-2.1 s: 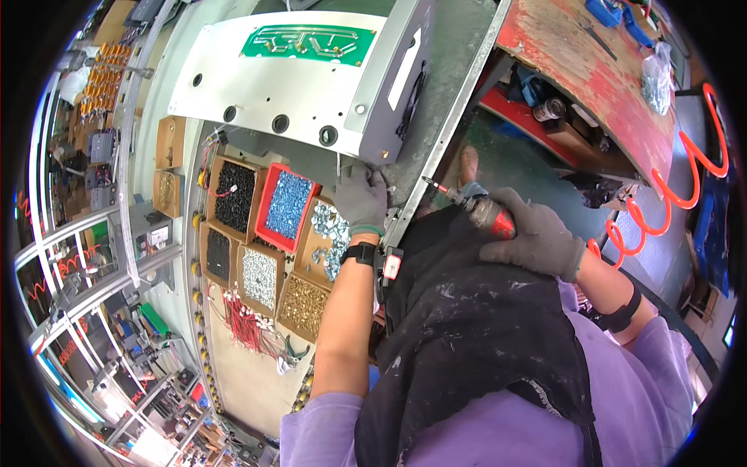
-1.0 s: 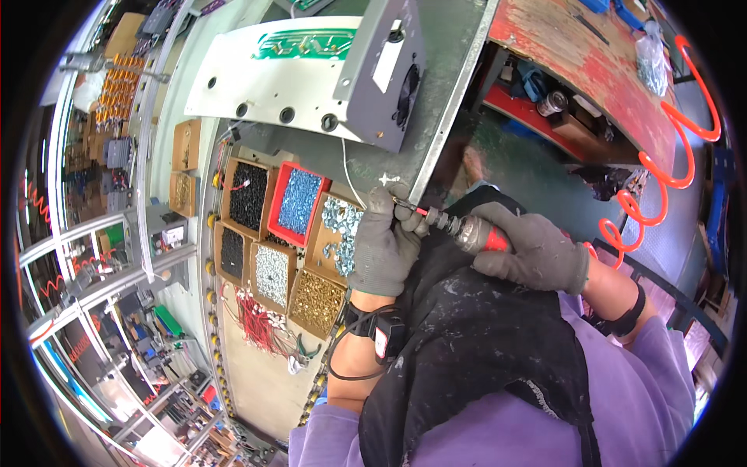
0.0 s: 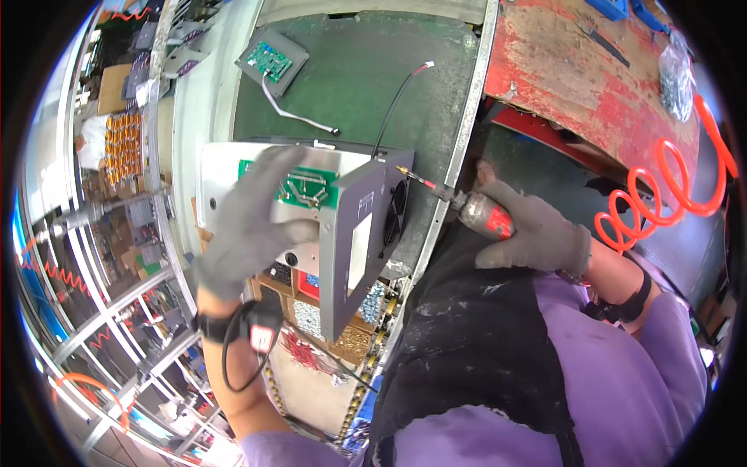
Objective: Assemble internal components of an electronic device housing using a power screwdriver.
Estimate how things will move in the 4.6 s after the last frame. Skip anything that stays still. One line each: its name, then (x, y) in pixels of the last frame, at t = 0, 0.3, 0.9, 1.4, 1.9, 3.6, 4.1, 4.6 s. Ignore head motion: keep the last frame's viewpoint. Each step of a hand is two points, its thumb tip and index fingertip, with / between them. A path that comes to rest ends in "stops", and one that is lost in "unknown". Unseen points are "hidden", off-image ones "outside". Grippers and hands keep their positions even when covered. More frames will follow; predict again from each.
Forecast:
red pneumatic screwdriver: (482, 215) (492, 221) (472, 217) (471, 201) (578, 105) hidden hidden (596, 63)
small brass screw: (403, 170) (417, 170) (387, 177) (385, 175) hidden hidden hidden hidden
left hand: (318, 235)/(301, 161) (368, 239)/(383, 153) (372, 243)/(385, 154) (372, 231)/(385, 157) (374, 145)/(378, 148) (330, 269)/(324, 266) (325, 280)/(322, 276) (328, 296)/(328, 293)
right hand: (484, 264)/(481, 199) (492, 267)/(494, 208) (475, 259)/(478, 199) (487, 241)/(477, 175) (570, 128)/(572, 99) (421, 77)/(409, 63) (582, 56)/(580, 78) (582, 45)/(576, 59)

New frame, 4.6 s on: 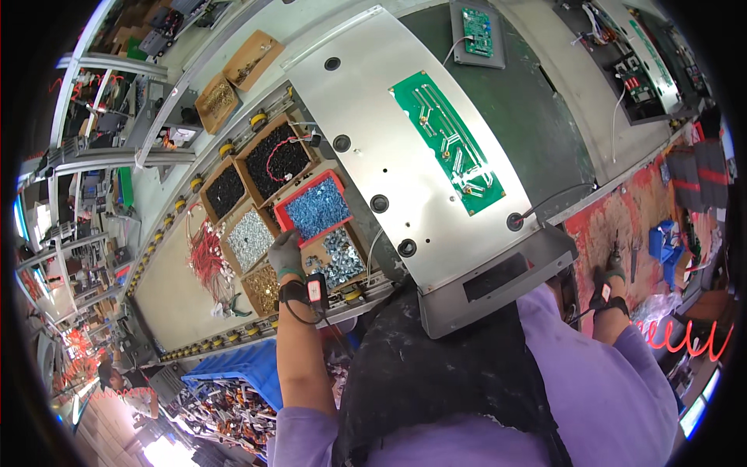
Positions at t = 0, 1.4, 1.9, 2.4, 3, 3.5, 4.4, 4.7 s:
red pneumatic screwdriver: (614, 259) (447, 338) (364, 292) (322, 152) (364, 116) (352, 110) (316, 351) (372, 307)
small blue screw: hidden (404, 211) (386, 204) (366, 195) (380, 172) (372, 177) stops
left hand: (296, 236)/(295, 232) (370, 207)/(400, 224) (376, 194)/(402, 207) (342, 190)/(387, 215) (346, 219)/(354, 197) (348, 220)/(366, 214) (333, 203)/(389, 222) (349, 205)/(402, 238)
right hand: (618, 244)/(605, 245) (445, 355)/(412, 35) (358, 313)/(315, 140) (326, 199)/(281, 97) (350, 147)/(314, 111) (336, 149)/(310, 102) (339, 336)/(235, 280) (380, 301)/(289, 274)

